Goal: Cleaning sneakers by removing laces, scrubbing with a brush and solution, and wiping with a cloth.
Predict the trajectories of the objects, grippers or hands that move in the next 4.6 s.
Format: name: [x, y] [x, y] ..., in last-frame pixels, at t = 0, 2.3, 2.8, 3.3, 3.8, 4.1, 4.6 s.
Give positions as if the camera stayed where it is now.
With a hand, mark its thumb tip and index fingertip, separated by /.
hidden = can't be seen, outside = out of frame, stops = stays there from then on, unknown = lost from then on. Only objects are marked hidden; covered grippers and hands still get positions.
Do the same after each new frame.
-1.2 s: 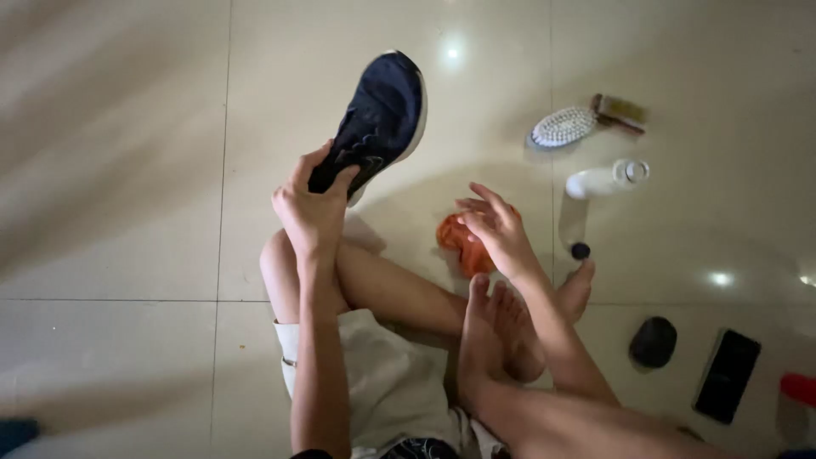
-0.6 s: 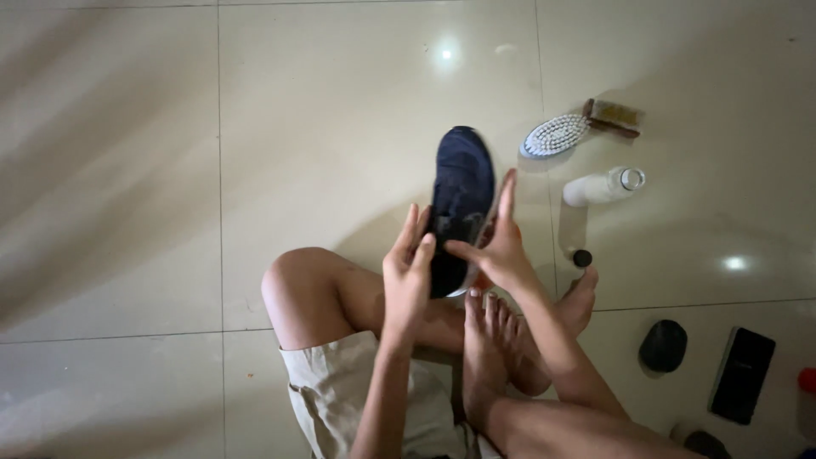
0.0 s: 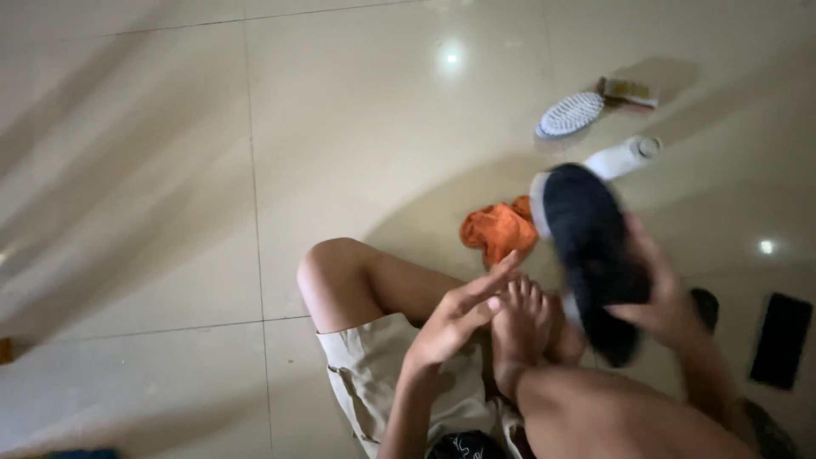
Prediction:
navy sneaker with white sole: [590, 259] hidden hidden hidden hidden [662, 137] [662, 137]
black sneaker with tan toe patch: hidden outside outside [418, 61] [401, 130] [328, 83] [328, 83]
orange cloth: [500, 231] [500, 231] [500, 231] [500, 231] [500, 231] [500, 231] [460, 188]
black shoelace: hidden outside outside [374, 69] [390, 153] [345, 126] [345, 126]

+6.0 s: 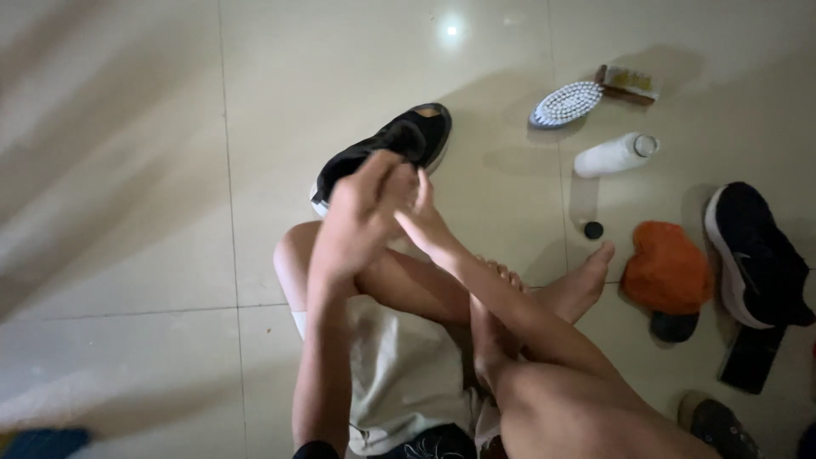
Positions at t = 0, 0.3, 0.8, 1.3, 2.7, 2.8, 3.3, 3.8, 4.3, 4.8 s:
black sneaker with tan toe patch: hidden [413, 152] [413, 187] [430, 179] [427, 209] [423, 201] [416, 178] [409, 183] [408, 185] [416, 183]
black shoelace: [386, 156] [360, 171] [353, 203] [402, 192] [424, 194] [423, 190] [424, 177] [421, 176] [424, 181] [431, 178]
left hand: [407, 178]/[411, 182] [302, 195]/[326, 210] [300, 199]/[260, 179] [397, 208]/[401, 181] [434, 202]/[438, 187] [434, 202]/[437, 186] [437, 193]/[435, 185] [431, 185]/[427, 185] [438, 186]/[431, 184] [417, 181]/[415, 179]
right hand: [390, 212]/[416, 167] [379, 182]/[409, 153] [442, 200]/[440, 175] [458, 200]/[461, 184] [450, 195]/[451, 193] [448, 195]/[447, 188] [447, 186]/[443, 181] [459, 176]/[452, 166] [451, 184]/[447, 179] [474, 164]/[469, 168]

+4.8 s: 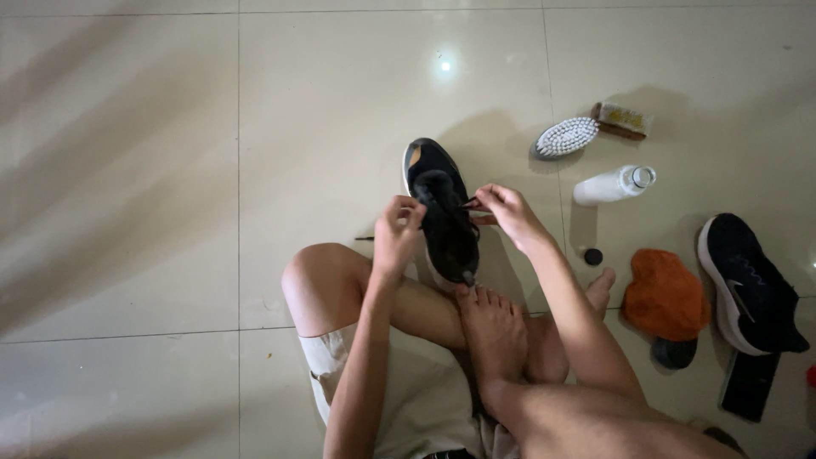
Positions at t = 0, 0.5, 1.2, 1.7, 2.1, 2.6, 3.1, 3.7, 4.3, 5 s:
black sneaker with tan toe patch: [441, 212] [439, 211] [437, 203] [435, 203] [436, 201] [435, 199] [435, 200] [434, 199] [426, 198] [438, 195]
black shoelace: [446, 207] [443, 207] [452, 198] [447, 202] [458, 201] [438, 195] [462, 197] [479, 177] [457, 183] [450, 194]
left hand: [422, 208]/[419, 206] [444, 220]/[439, 213] [427, 203]/[420, 191] [428, 203]/[424, 204] [410, 197]/[411, 197] [432, 215]/[428, 197] [429, 210]/[432, 198] [429, 216]/[435, 202] [441, 207]/[437, 215] [411, 237]/[402, 240]
right hand: [476, 192]/[471, 196] [452, 210]/[451, 206] [461, 197]/[461, 191] [451, 203]/[449, 199] [479, 198]/[478, 194] [441, 202]/[434, 195] [483, 195]/[480, 189] [469, 203]/[471, 192] [454, 211]/[454, 195] [471, 201]/[470, 191]

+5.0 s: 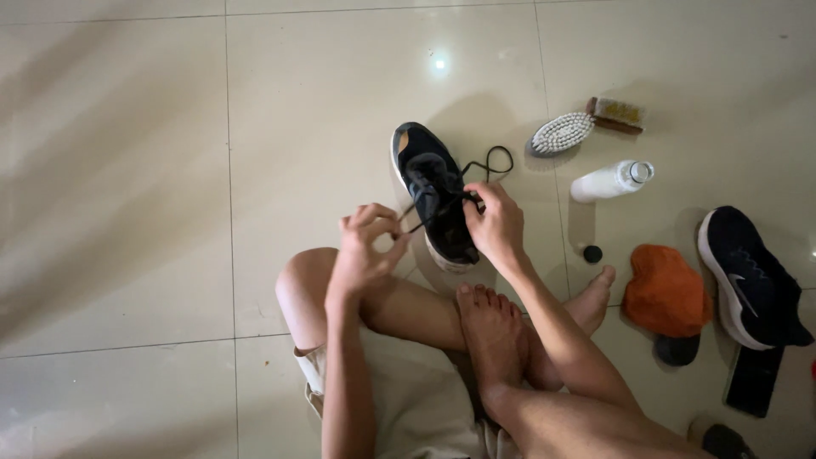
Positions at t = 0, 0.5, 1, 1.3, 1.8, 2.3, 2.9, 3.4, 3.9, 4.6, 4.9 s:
black sneaker with tan toe patch: [433, 195] [439, 195] [438, 193] [438, 194] [435, 198] [441, 196] [437, 213] stops
black shoelace: [446, 194] [432, 196] [454, 187] [455, 187] [439, 193] [420, 192] [435, 202] [436, 206] [432, 201] stops
left hand: [407, 239]/[398, 242] [389, 226]/[398, 219] [447, 205]/[443, 210] [450, 204]/[444, 210] [424, 227]/[425, 226] [340, 210]/[309, 188] [417, 225]/[420, 204] [425, 223]/[430, 206] [425, 213]/[428, 198] stops
right hand: [468, 200]/[466, 191] [456, 205]/[463, 194] [453, 205]/[462, 200] [454, 207]/[462, 204] [455, 204]/[462, 203] [458, 204]/[459, 195] [467, 220]/[468, 207] [465, 219]/[469, 208] [442, 209]/[441, 200] [438, 208]/[435, 200] [439, 204]/[432, 196]

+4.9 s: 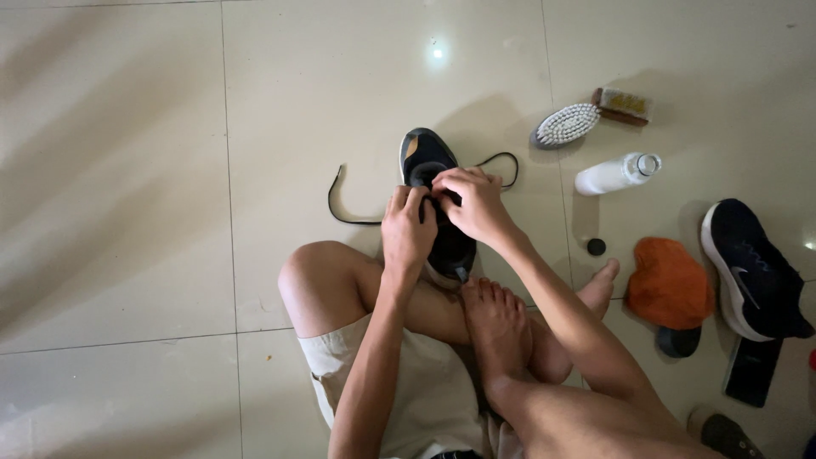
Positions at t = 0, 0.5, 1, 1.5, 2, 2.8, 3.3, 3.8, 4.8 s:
black shoelace: [431, 191] [431, 192] [436, 192] [435, 194] [428, 199] [421, 213] [426, 213] [427, 208] [434, 213]
left hand: [426, 203]/[428, 194] [427, 202]/[428, 193] [432, 206]/[436, 195] [448, 211]/[447, 207] [443, 209]/[445, 210] [456, 222]/[453, 223] [461, 212]/[441, 230] [450, 203]/[436, 212] [456, 224]/[446, 228]
right hand: [442, 198]/[435, 190] [438, 203]/[433, 196] [443, 196]/[437, 189] [456, 208]/[460, 200] [464, 205]/[461, 192] [461, 211]/[460, 200] [462, 211]/[460, 203] [466, 210]/[461, 202] [468, 207]/[468, 195]

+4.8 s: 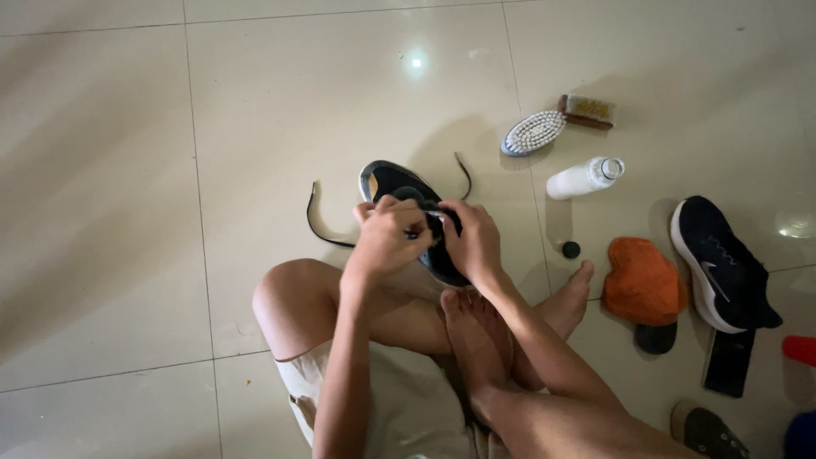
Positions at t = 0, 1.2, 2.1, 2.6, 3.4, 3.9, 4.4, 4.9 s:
black sneaker with tan toe patch: [417, 222] [417, 221] [418, 221] [418, 219] [418, 216] [418, 213] [424, 214] [432, 207]
black shoelace: [405, 227] [408, 218] [399, 230] [381, 236] [358, 231] [338, 219] [346, 221] [345, 214]
left hand: [427, 237]/[418, 241] [429, 234]/[424, 230] [414, 242]/[399, 235] [438, 222]/[431, 223] [333, 236]/[328, 237] [438, 233]/[410, 221] [429, 241]/[415, 222] [423, 203]/[415, 203]

